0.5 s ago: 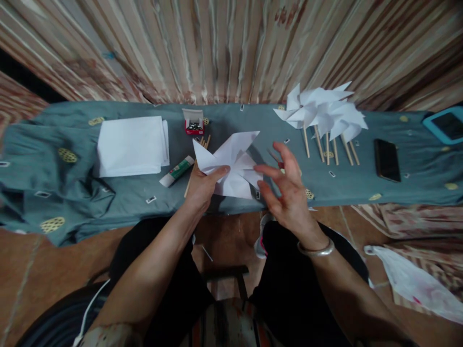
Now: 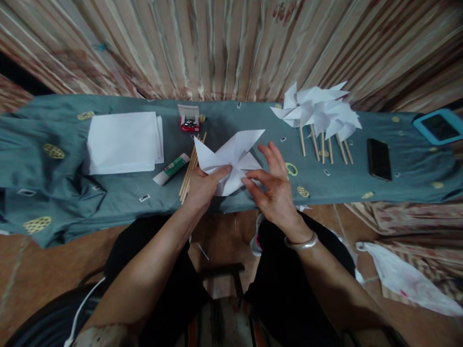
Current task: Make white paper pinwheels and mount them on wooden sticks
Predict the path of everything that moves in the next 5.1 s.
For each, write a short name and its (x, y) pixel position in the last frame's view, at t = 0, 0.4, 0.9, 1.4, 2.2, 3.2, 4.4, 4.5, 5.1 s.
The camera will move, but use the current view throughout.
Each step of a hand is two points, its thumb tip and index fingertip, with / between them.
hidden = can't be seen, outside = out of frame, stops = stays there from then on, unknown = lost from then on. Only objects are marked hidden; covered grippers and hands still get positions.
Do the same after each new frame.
white paper pinwheel: (233, 165) (232, 165) (232, 165) (231, 167) (228, 164) (154, 141) (65, 119) (61, 118) (73, 116)
left hand: (233, 167)/(227, 162) (234, 166)/(226, 163) (235, 167)/(226, 163) (237, 170)/(227, 167) (227, 165)/(220, 157) (156, 146)/(145, 143) (71, 121)/(51, 112) (64, 119)/(49, 115) (75, 119)/(68, 120)
right hand: (245, 180)/(242, 179) (240, 175)/(239, 177) (237, 170)/(241, 177) (238, 171)/(241, 179) (237, 174)/(237, 176) (270, 154)/(264, 151) (202, 136)/(196, 136) (194, 127)/(191, 127) (191, 125)/(192, 127)

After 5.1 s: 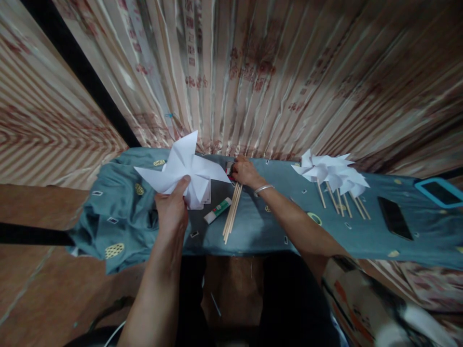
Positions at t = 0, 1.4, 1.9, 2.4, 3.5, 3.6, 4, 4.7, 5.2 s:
white paper pinwheel: (187, 173) (194, 172) (188, 170) (187, 171) (216, 177) (223, 179) (239, 177) (243, 177) (242, 176)
left hand: (191, 176)/(181, 175) (198, 175)/(189, 172) (193, 173)/(183, 171) (191, 174)/(183, 172) (218, 178)/(212, 177) (225, 180)/(218, 179) (240, 178)/(234, 179) stops
right hand: (235, 173)/(234, 174) (235, 171)/(233, 173) (237, 173)/(233, 175) (217, 186)/(215, 185) (253, 207)/(252, 207) (255, 209)/(253, 209) (266, 204)/(259, 201) (255, 207)/(252, 209) (264, 210)/(258, 211)

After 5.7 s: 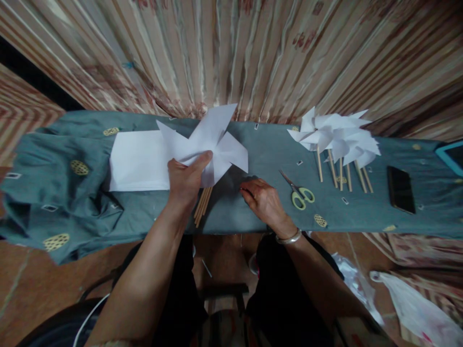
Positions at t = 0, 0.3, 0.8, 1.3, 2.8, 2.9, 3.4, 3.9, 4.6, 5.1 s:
white paper pinwheel: (213, 150) (219, 152) (246, 169) (258, 173) (258, 179) (257, 179) (258, 180) (259, 181) stops
left hand: (215, 151)/(208, 149) (220, 156)/(213, 153) (244, 173)/(240, 174) (257, 179)/(253, 177) (257, 184)/(248, 177) (258, 185)/(247, 174) (262, 187)/(249, 174) (261, 189)/(252, 178) (263, 191)/(249, 177) (260, 188)/(252, 183)
right hand: (242, 191)/(238, 190) (243, 193)/(237, 193) (265, 191)/(263, 188) (268, 185)/(271, 183) (265, 188)/(267, 184) (265, 188)/(267, 184) (267, 188)/(272, 182) (264, 190)/(299, 148) (265, 193)/(288, 152) (264, 189)/(279, 156)

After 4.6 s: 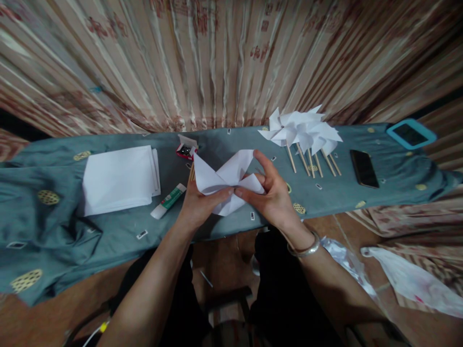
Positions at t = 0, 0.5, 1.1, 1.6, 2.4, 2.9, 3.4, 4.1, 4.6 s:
left hand: (233, 190)/(221, 179) (231, 188)/(225, 185) (230, 187)/(226, 184) (227, 189)/(227, 185) (226, 190)/(226, 186) (230, 188)/(227, 184) (230, 189)/(219, 181) (229, 193)/(223, 188) unknown
right hand: (234, 191)/(252, 152) (232, 188)/(245, 156) (233, 190)/(234, 180) (233, 192)/(234, 187) (237, 191)/(234, 188) (233, 190)/(234, 185) (233, 189)/(234, 179) (231, 191)/(233, 183) (242, 188)/(245, 182)

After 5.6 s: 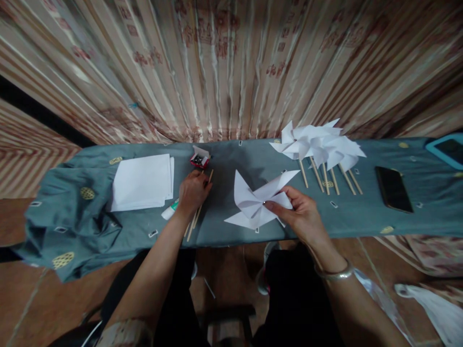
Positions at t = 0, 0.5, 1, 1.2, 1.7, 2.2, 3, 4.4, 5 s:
white paper pinwheel: (261, 201) (251, 216) (249, 216) (251, 215) (254, 214) (256, 216) (258, 222) (249, 197) (247, 196)
wooden stick: (200, 205) (222, 192) (236, 197) (239, 198) (242, 200) (245, 203) (245, 209) hidden hidden
left hand: (209, 184)/(209, 184) (229, 191)/(226, 190) (237, 200)/(235, 198) (239, 204)/(236, 200) (244, 209)/(244, 207) (244, 211)/(246, 213) (242, 212)/(247, 209) (233, 209)/(228, 219) (240, 221)/(238, 206)
right hand: (265, 203)/(268, 196) (261, 216)/(263, 210) (273, 225)/(259, 207) (276, 224)/(258, 205) (273, 217)/(269, 203) (274, 217)/(271, 204) (277, 223)/(269, 208) (254, 199)/(255, 190) (250, 198)/(253, 190)

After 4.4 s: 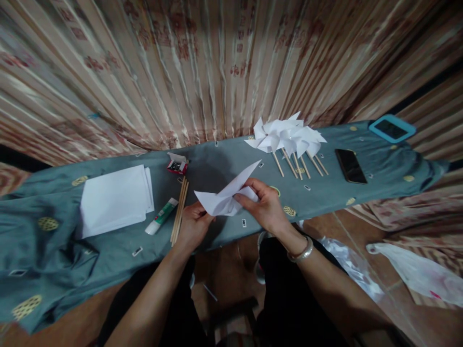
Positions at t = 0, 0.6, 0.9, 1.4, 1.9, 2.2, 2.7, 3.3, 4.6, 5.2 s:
white paper pinwheel: (230, 196) (228, 195) (223, 196) (220, 198) (220, 197) (221, 199) (221, 201) (217, 200) (224, 241) (226, 243)
wooden stick: hidden hidden hidden hidden hidden hidden hidden (163, 227) (173, 229) (177, 230)
left hand: (217, 210)/(213, 220) (225, 220)/(221, 206) (223, 217)/(218, 205) (222, 214)/(216, 202) (220, 215)/(215, 202) (221, 217)/(217, 206) (219, 209)/(213, 210) (218, 212)/(213, 203) (209, 235)/(220, 224) (213, 237)/(222, 225)
right hand: (235, 196)/(234, 187) (230, 196)/(233, 188) (227, 197)/(230, 188) (224, 198)/(225, 189) (224, 197)/(224, 190) (226, 199)/(224, 194) (224, 201)/(224, 199) (222, 202)/(221, 197) (238, 239)/(222, 224) (240, 229)/(223, 228)

